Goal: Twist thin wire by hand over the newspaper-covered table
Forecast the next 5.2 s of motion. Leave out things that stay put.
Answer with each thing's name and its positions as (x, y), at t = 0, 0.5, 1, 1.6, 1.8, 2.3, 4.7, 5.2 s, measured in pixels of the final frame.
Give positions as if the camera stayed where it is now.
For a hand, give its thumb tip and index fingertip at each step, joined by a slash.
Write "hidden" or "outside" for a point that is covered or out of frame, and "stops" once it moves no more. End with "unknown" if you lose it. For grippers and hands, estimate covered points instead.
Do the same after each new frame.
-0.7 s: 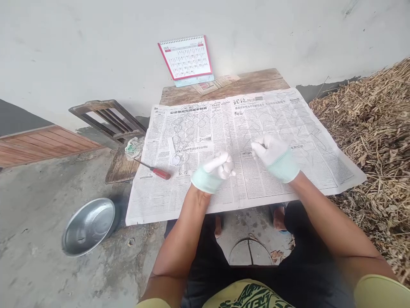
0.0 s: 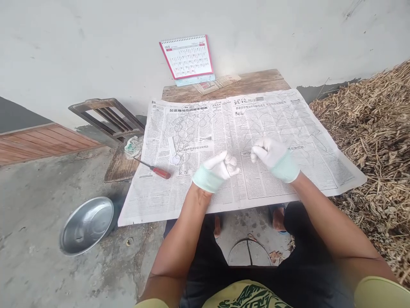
thin wire: (243, 153) (238, 158) (245, 162) (241, 155) (242, 154) (243, 153) hidden hidden
left hand: (228, 151)/(227, 161) (241, 159)/(242, 168) (246, 166)/(245, 179) (239, 153)/(237, 168) (236, 151)/(237, 161) (231, 148)/(237, 155) (194, 139)/(190, 145) (218, 120)/(219, 121)
right hand: (254, 149)/(254, 162) (242, 158)/(240, 159) unknown

